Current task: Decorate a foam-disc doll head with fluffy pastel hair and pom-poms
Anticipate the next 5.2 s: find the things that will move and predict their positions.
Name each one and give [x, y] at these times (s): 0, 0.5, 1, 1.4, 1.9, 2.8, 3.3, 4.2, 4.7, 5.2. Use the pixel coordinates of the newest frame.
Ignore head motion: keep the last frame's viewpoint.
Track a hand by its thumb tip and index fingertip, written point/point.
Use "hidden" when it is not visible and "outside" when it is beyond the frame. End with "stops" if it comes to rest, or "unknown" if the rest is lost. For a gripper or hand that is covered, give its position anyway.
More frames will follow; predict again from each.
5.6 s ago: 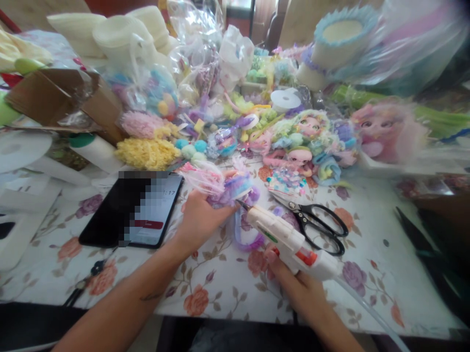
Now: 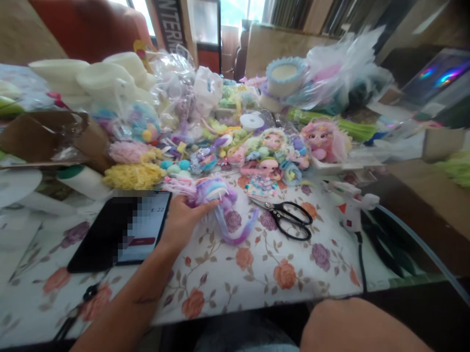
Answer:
doll head with fluffy pink, purple and blue hair: [206, 193] [204, 193] [207, 196] [209, 196] [214, 199] [210, 199] [211, 198] [215, 199] stops
left hand: [221, 200]/[212, 197] [219, 199]/[211, 197] [218, 200]/[212, 192] [221, 208]/[214, 201] [223, 214]/[220, 210] [221, 208]/[223, 194] [225, 209]/[224, 190] [220, 216]/[226, 191] [226, 205]/[226, 188] [230, 212]/[226, 187]

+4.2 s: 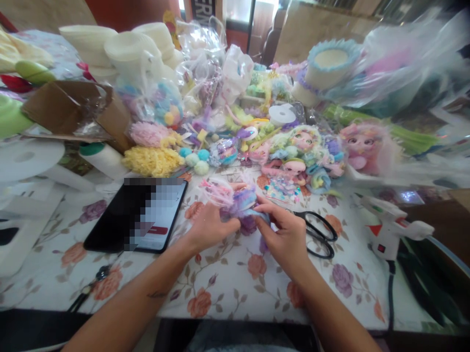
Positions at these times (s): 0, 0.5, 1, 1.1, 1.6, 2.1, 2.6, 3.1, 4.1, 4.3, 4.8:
left hand: [238, 218]/[248, 191] [247, 208]/[249, 188] [250, 215]/[247, 187] [250, 214]/[247, 187] [249, 212]/[248, 188] [249, 213]/[249, 189] [249, 214]/[250, 190] [249, 215]/[250, 190] [247, 213]/[246, 191] [247, 213]/[246, 192] [244, 211]/[245, 189]

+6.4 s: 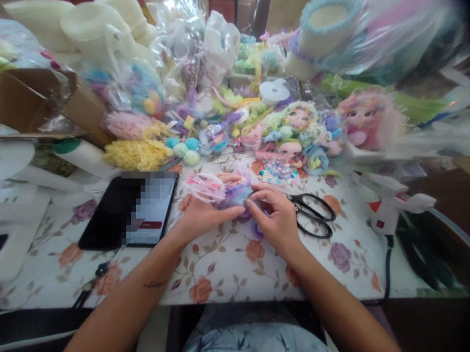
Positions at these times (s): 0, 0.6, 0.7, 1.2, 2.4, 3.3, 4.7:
left hand: [242, 206]/[241, 179] [237, 202]/[240, 180] [237, 201]/[239, 180] [235, 200]/[239, 179] [235, 202]/[237, 181] [234, 202]/[236, 181] [239, 204]/[239, 179]

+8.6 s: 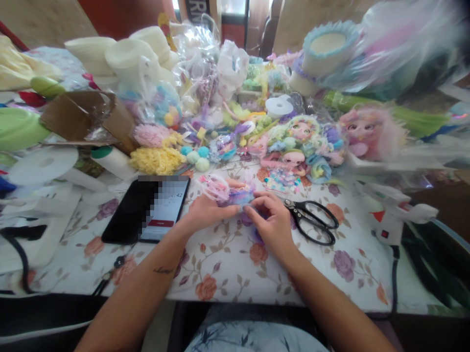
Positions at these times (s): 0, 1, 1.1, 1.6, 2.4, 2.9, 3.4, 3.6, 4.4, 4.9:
doll head with fluffy pink, purple and blue hair: [233, 194] [234, 194] [234, 194] [239, 193] [255, 184] [245, 181] [256, 181] [255, 180] [236, 184] [237, 187]
left hand: [240, 208]/[244, 187] [241, 212]/[246, 185] [240, 208]/[244, 185] [235, 204]/[239, 185] [234, 195]/[226, 164] [230, 181]/[234, 179] [228, 186]/[214, 173] [237, 189]/[233, 180] [235, 190]/[233, 180] [234, 185]/[232, 176]
right hand: [248, 206]/[250, 212] [250, 204]/[252, 212] [250, 204]/[252, 212] [244, 214]/[255, 179] [254, 202]/[262, 183] [241, 195]/[252, 177] [251, 184]/[267, 176] [248, 189]/[264, 177] [230, 202]/[239, 179] [236, 193]/[243, 181]

